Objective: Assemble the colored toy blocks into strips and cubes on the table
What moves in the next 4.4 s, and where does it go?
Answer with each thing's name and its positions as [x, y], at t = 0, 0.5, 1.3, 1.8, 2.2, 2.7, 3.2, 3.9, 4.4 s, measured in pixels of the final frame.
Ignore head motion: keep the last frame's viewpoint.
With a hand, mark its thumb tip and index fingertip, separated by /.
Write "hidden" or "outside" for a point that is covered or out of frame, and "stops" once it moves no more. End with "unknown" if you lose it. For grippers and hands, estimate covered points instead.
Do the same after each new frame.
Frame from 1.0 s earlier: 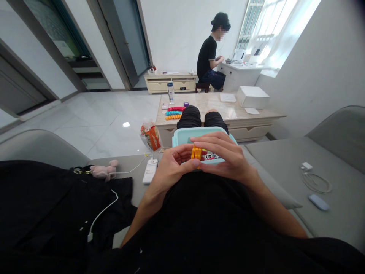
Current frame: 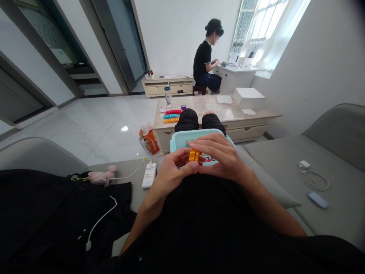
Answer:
small orange block assembly: [194, 157] [197, 157] [194, 165] [193, 167] [192, 165] [193, 162] [193, 163] [176, 151] [180, 150]
mint plastic bin of toy blocks: [201, 148] [201, 148] [201, 148] [201, 148] [201, 148] [201, 148] [201, 148] [201, 148] [204, 157]
left hand: [202, 165]/[201, 153] [201, 163]/[202, 153] [198, 166]/[201, 152] [198, 166]/[200, 155] [198, 164]/[198, 155] [201, 173]/[200, 158] [200, 173]/[199, 161] [181, 155]/[183, 145] [185, 154]/[187, 146]
right hand: [194, 167]/[188, 149] [196, 166]/[190, 149] [195, 175]/[186, 154] [194, 175]/[184, 155] [193, 171]/[183, 152] [194, 172]/[185, 154] [193, 173]/[184, 153] [207, 143]/[203, 143] [197, 175]/[198, 160]

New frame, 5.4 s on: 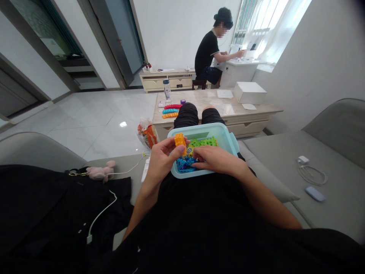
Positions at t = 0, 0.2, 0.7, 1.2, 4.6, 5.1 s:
small orange block assembly: [181, 143] [181, 141] [175, 139] [174, 139] [185, 125] [187, 128]
mint plastic bin of toy blocks: [204, 150] [202, 148] [203, 146] [202, 146] [218, 100] [218, 100]
left hand: [187, 146]/[187, 141] [185, 142]/[187, 141] [179, 139]/[182, 137] [178, 139]/[182, 138] [191, 123]/[187, 123] [191, 126]/[188, 126]
right hand: [193, 165]/[197, 161] [193, 160]/[198, 161] [219, 131]/[223, 125] [219, 137]/[221, 137] unknown

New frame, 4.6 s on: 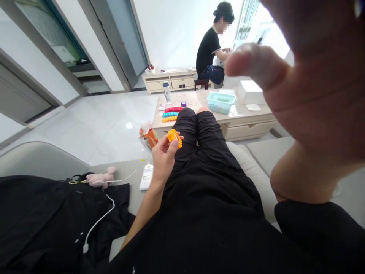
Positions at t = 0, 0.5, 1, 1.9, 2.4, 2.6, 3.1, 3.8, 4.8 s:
small orange block assembly: [175, 139] [181, 135] [171, 103] [189, 100] hidden hidden hidden [190, 94] [188, 113]
left hand: [179, 138]/[179, 135] [184, 137]/[183, 135] [175, 104]/[174, 108] [190, 103]/[188, 103] unknown

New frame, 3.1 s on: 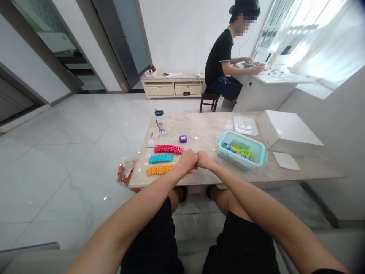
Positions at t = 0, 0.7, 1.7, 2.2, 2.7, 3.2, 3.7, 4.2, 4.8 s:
small orange block assembly: hidden [197, 149] [191, 167] [190, 168] [190, 167] [193, 167] [199, 167] stops
left hand: [196, 166]/[195, 161] [197, 145]/[201, 152] [184, 145]/[182, 152] unknown
right hand: [196, 166]/[195, 164] [194, 155]/[192, 147] [191, 172]/[190, 166] [191, 172]/[191, 166] [191, 173]/[191, 165] [192, 173]/[193, 165] [205, 157]/[203, 152] [233, 154]/[230, 150] [231, 165]/[227, 165]

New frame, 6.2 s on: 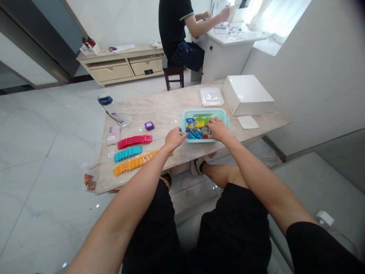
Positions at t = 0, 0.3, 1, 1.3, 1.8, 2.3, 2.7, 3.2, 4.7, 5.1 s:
gray block strip: [206, 131] [206, 130] [190, 120] [177, 127] [173, 133] [174, 133] [173, 134] [174, 136] [169, 139] [168, 138]
left hand: [188, 134]/[183, 134] [188, 134]/[183, 135] [180, 115]/[186, 123] [176, 123]/[178, 129] [173, 131]/[173, 128] [174, 131]/[175, 130] [176, 132]/[175, 129] [176, 137]/[176, 136] [174, 140]/[172, 139] [167, 135]/[168, 136]
right hand: [208, 135]/[208, 128] [206, 135]/[208, 128] [195, 125]/[193, 116] [183, 134]/[179, 123] [178, 136]/[173, 133] [178, 137]/[175, 133] [179, 135]/[177, 136] [175, 138]/[176, 141] [171, 142]/[170, 144] [171, 137]/[169, 138]

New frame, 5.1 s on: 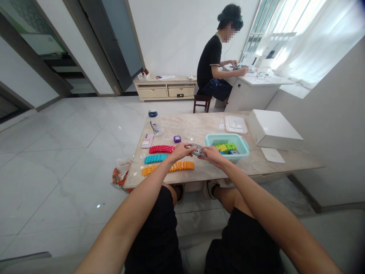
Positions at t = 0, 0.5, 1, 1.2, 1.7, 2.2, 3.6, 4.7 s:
gray block strip: [198, 151] [195, 150] [194, 145] [194, 147] [196, 147] [196, 149] [196, 143] [197, 145]
left hand: [198, 148]/[197, 149] [196, 146]/[192, 146] [193, 148]/[191, 145] [193, 150]/[192, 147] [194, 152]/[194, 148] [195, 153]/[194, 148] [192, 143]/[191, 143] [195, 147]/[195, 146]
right hand: [199, 151]/[198, 151] [197, 151]/[195, 149] [195, 148]/[194, 147] [194, 149]/[193, 150] [195, 152]/[195, 151] [196, 152]/[197, 152] [199, 143]/[202, 143] [200, 144]/[200, 146]

